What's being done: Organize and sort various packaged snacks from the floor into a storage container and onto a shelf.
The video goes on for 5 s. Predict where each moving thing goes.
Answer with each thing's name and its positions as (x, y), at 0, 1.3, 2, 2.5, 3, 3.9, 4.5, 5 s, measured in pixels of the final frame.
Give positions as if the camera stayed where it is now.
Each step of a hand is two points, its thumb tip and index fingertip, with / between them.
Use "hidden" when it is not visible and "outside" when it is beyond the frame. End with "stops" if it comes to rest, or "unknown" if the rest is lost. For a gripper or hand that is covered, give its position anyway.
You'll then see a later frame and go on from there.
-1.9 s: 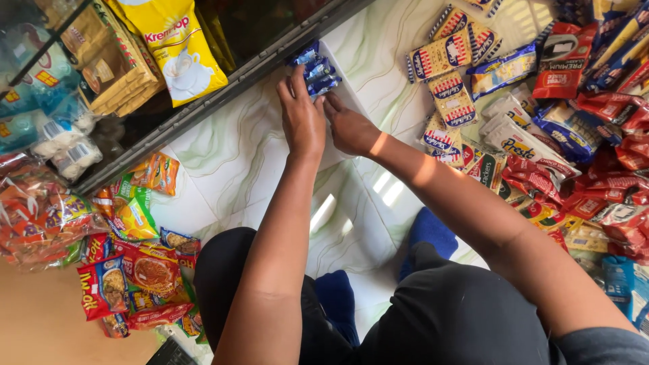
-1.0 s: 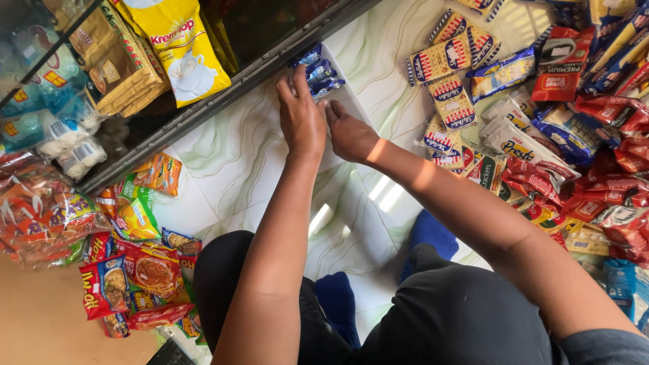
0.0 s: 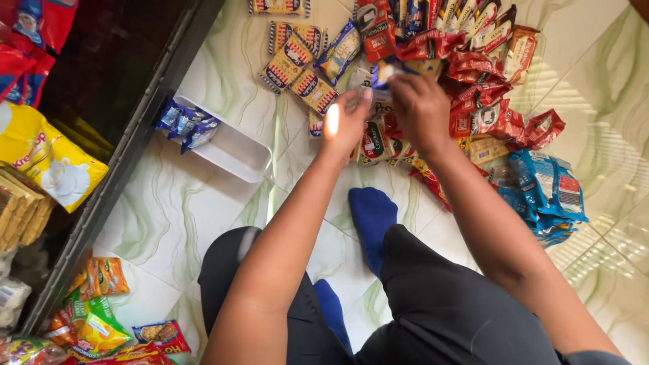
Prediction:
blue Fudgee Barr packet: (404, 73) (298, 136) (260, 142) (261, 142) (259, 146) (226, 146) (191, 164) (183, 154)
left hand: (371, 95)/(363, 93) (240, 126)/(250, 136) (188, 122)/(214, 128) (185, 126)/(204, 136) (171, 136)/(198, 148) (227, 163)/(206, 147) (200, 174)/(181, 168) (189, 162)/(160, 167)
right hand: (398, 98)/(392, 82) (318, 132)/(305, 123) (295, 156)/(294, 155) (297, 158)/(296, 153) (299, 162)/(303, 159) (239, 154)/(235, 135) (203, 164)/(193, 155) (192, 154)/(188, 145)

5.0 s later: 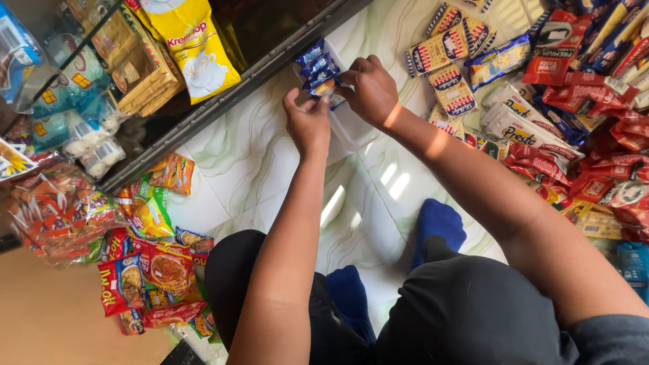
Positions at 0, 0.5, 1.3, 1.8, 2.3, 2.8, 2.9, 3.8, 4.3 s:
blue Fudgee Barr packet: (326, 89) (325, 88) (327, 93) (324, 94) (340, 81) stops
blue Fudgee Barr packet: (500, 61) (500, 61) (500, 61) (500, 61) (500, 61) (507, 57) (503, 65) (491, 112) (471, 107)
left hand: (326, 98)/(299, 90) (330, 104)/(299, 85) (331, 112)/(298, 91) (333, 111)/(297, 92) (355, 121)/(316, 108) (495, 84)/(470, 55) (514, 74)/(495, 40) (463, 76)/(470, 77) (452, 64)/(454, 69)
right hand: (338, 92)/(340, 83) (342, 95)/(339, 80) (341, 101)/(341, 80) (338, 102)/(338, 80) (437, 55)/(439, 42) (507, 77)/(526, 44) (500, 92)/(523, 58) (536, 136)/(542, 137) (518, 125)/(520, 121)

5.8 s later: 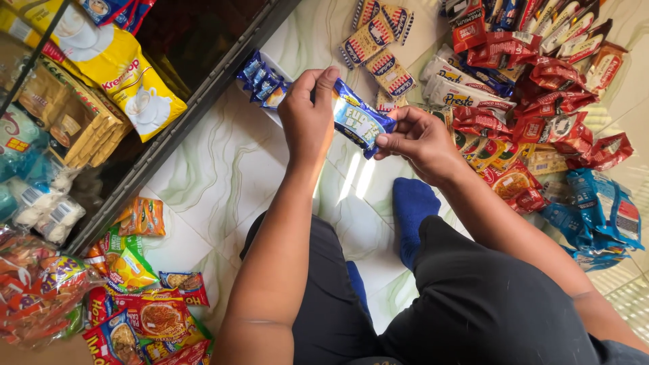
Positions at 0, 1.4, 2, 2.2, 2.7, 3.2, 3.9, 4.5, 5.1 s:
blue Fudgee Barr packet: (357, 119) (277, 109) (282, 110) (283, 111) (282, 112) (279, 113) (283, 114) (288, 108) (288, 108)
left hand: (333, 69)/(331, 76) (278, 130)/(277, 121) (282, 129)/(280, 117) (286, 128)/(285, 119) (285, 128)/(264, 117) (283, 127)/(260, 119) (286, 127)/(257, 121) (400, 113)/(383, 100) (445, 101)/(441, 94)
right hand: (384, 137)/(384, 122) (287, 112)/(283, 99) (290, 111)/(285, 102) (289, 110)/(286, 104) (290, 118)/(283, 102) (289, 121)/(285, 102) (296, 121)/(292, 99) (463, 82)/(469, 74) (499, 80)/(499, 75)

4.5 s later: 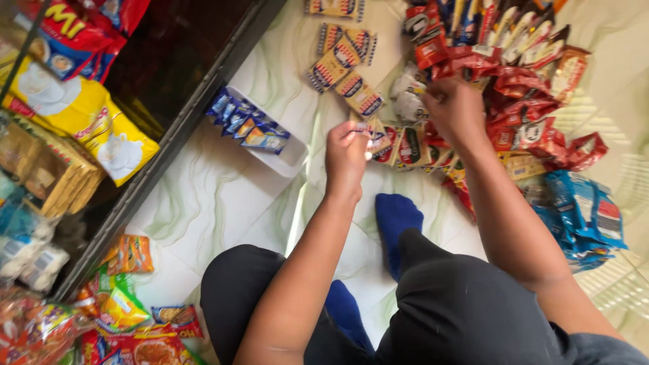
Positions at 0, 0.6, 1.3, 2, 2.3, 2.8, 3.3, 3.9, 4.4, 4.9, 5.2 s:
blue Fudgee Barr packet: (447, 90) (453, 81) (385, 109) (354, 151) (346, 150) (323, 134) (299, 150) (291, 154) (252, 145) (260, 154) (259, 155)
left hand: (363, 137)/(348, 125) (409, 119)/(405, 112) (358, 110)/(366, 111) (351, 170)/(345, 148) (338, 172)/(332, 150) (284, 129)/(295, 130) (271, 134)/(272, 128) (286, 152)/(284, 142) (249, 152)/(238, 140) (265, 165)/(250, 156) (265, 165)/(248, 154)
right hand: (422, 100)/(428, 91) (459, 93)/(458, 87) (386, 137)/(390, 116) (374, 128)/(369, 121) (368, 135)/(361, 120) (366, 121)/(364, 121) (325, 156)/(324, 147) (305, 161)/(301, 138) (266, 146)/(262, 129) (271, 158)/(262, 145) (270, 154)/(266, 143)

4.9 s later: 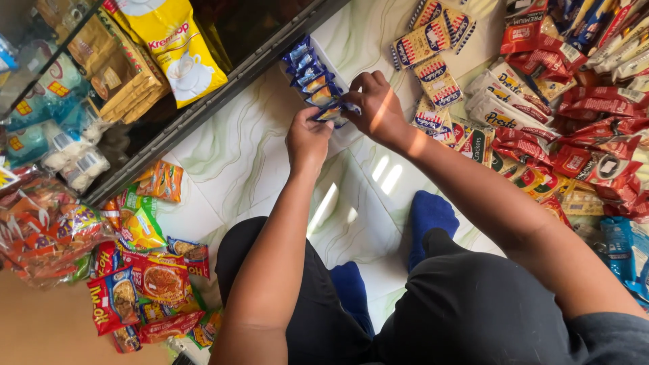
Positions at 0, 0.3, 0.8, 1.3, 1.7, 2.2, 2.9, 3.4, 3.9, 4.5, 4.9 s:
SkyFlakes cracker packet: (438, 82) (438, 82) (438, 82) (450, 87) (445, 121) (455, 136) (430, 127) (420, 137) (403, 144) (344, 117) (345, 121)
left hand: (330, 123)/(318, 110) (331, 123)/(316, 107) (330, 112)/(312, 92) (417, 110)/(407, 92) (437, 126)/(435, 112) (455, 150)/(450, 141) (423, 103)/(420, 96) (412, 101)/(414, 110) (402, 107)/(396, 113) (342, 125)/(337, 110) (339, 128)/(333, 120)
right hand: (344, 117)/(341, 101) (343, 113)/(343, 100) (360, 113)/(365, 89) (460, 87)/(474, 71) (465, 127)/(464, 122) (484, 126)/(480, 118) (458, 137)/(455, 111) (453, 136)/(440, 121) (425, 153)/(421, 147) (362, 120)/(360, 107) (357, 122)/(359, 113)

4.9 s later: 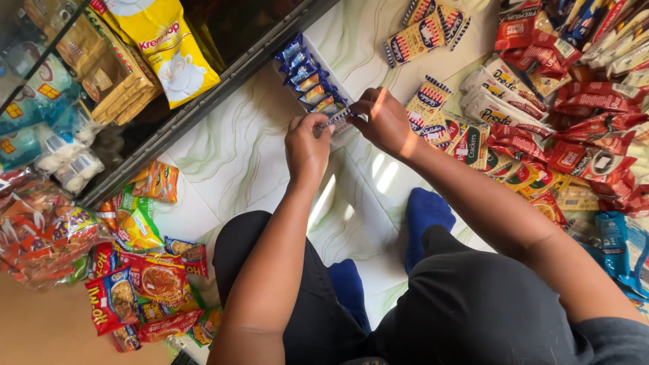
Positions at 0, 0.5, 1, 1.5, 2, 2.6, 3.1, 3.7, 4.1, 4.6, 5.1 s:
SkyFlakes cracker packet: (336, 120) (335, 119) (336, 106) stops
SkyFlakes cracker packet: (427, 100) (427, 100) (437, 94) (425, 89) (412, 113) (384, 104) (355, 105) (341, 112) (339, 115) (339, 113) (344, 114)
left hand: (330, 126)/(323, 119) (329, 124)/(321, 115) (421, 99)/(426, 79) (422, 108)/(417, 99) (416, 90)/(415, 87) (377, 83)/(372, 81) (344, 110)/(334, 86) (329, 121)/(314, 108) (334, 125)/(313, 101) (335, 125)/(309, 97) (327, 122)/(295, 104)
right hand: (347, 120)/(349, 111) (350, 126)/(348, 108) (437, 93)/(453, 74) (447, 106)/(445, 95) (427, 131)/(424, 119) (396, 112)/(392, 100) (370, 107)/(369, 95) (347, 118)/(346, 92) (348, 114)/(344, 83) (347, 112)/(344, 87) (363, 102)/(368, 82)

